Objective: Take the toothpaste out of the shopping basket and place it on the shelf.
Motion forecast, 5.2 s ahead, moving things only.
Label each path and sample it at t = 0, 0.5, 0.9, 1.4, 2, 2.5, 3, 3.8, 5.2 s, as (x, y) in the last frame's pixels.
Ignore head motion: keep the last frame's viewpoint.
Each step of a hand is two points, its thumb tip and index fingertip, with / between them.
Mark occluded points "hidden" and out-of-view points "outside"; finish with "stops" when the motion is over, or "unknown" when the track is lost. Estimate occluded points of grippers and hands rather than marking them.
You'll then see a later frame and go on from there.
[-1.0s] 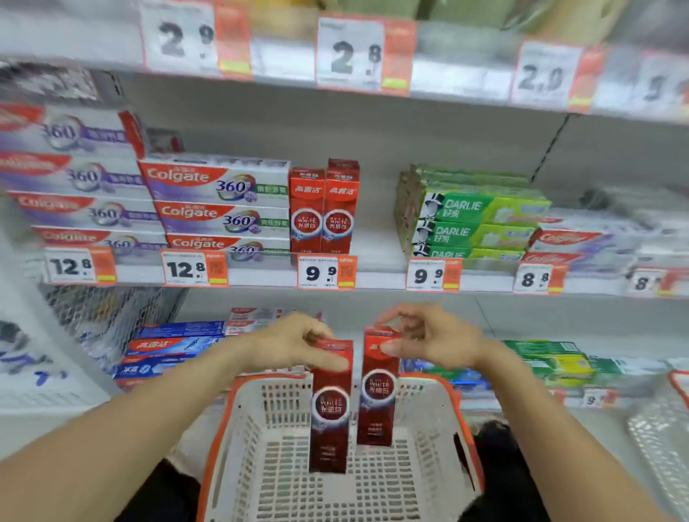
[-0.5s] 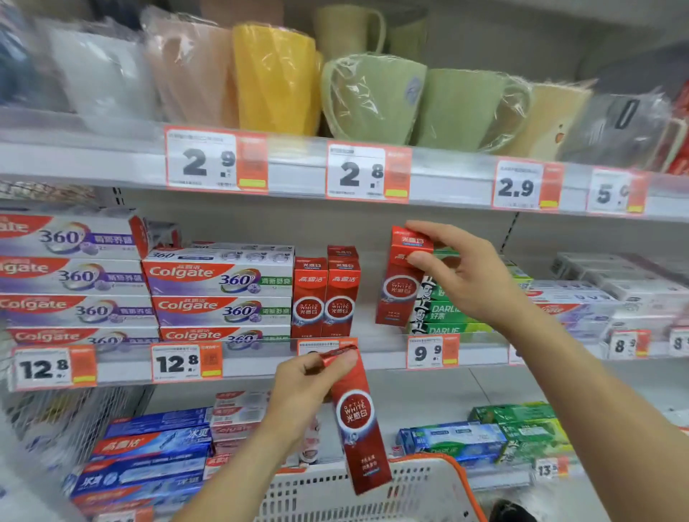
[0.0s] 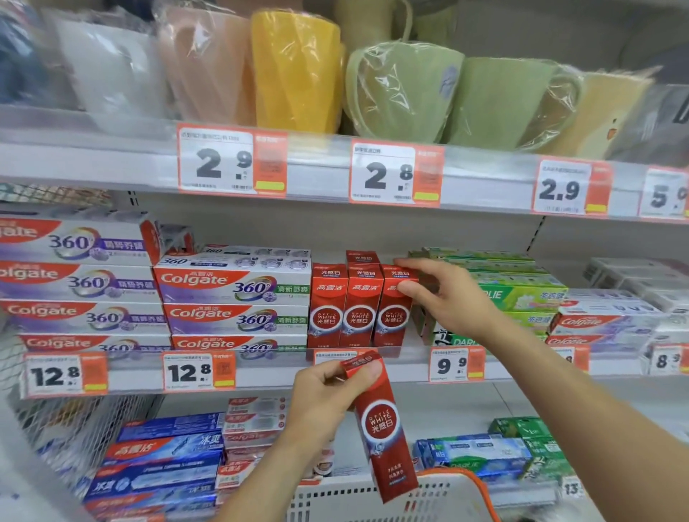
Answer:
red toothpaste box: (394, 307) (400, 294) stops
red toothpaste box: (381, 427) (391, 427) (453, 357) (451, 310) (435, 297) (425, 308) (426, 311) (429, 325) (429, 325)
left hand: (380, 372)/(374, 368) (401, 379)/(384, 366) (479, 302)/(456, 275) (400, 300)/(388, 247) (386, 293)/(390, 249) (387, 292)/(388, 245) (392, 301)/(389, 253) (241, 280)/(231, 245) (284, 302)/(280, 275)
right hand: (401, 281)/(397, 258) (418, 281)/(422, 243) (452, 344)/(441, 279) (455, 305)/(451, 259) (428, 288)/(425, 242) (421, 290)/(412, 259) (409, 290)/(403, 248) (309, 287)/(294, 248) (368, 310)/(365, 284)

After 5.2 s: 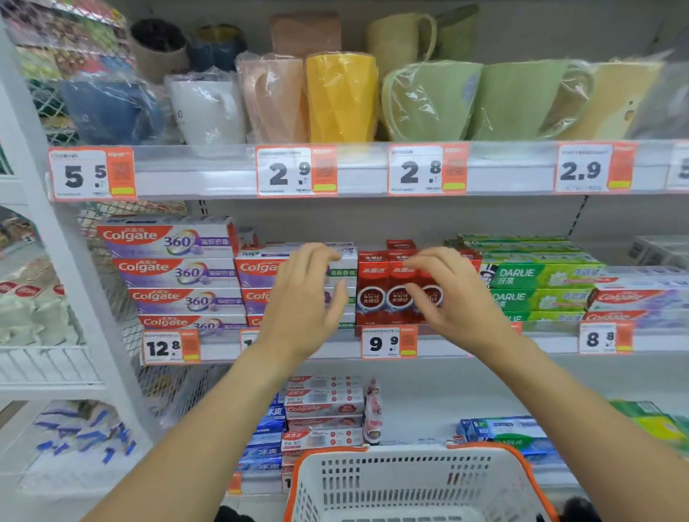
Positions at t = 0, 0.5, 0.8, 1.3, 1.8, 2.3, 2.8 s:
left hand: (341, 280)/(336, 259) (507, 287)/(491, 235) (498, 295)/(486, 241) (499, 295)/(485, 244) (491, 294)/(472, 253) (492, 295)/(479, 235) (492, 296)/(475, 258)
right hand: (409, 287)/(406, 265) (563, 303)/(554, 255) (568, 303)/(553, 250) (570, 297)/(554, 249) (569, 293)/(555, 248) (559, 294)/(544, 229) (561, 298)/(550, 238)

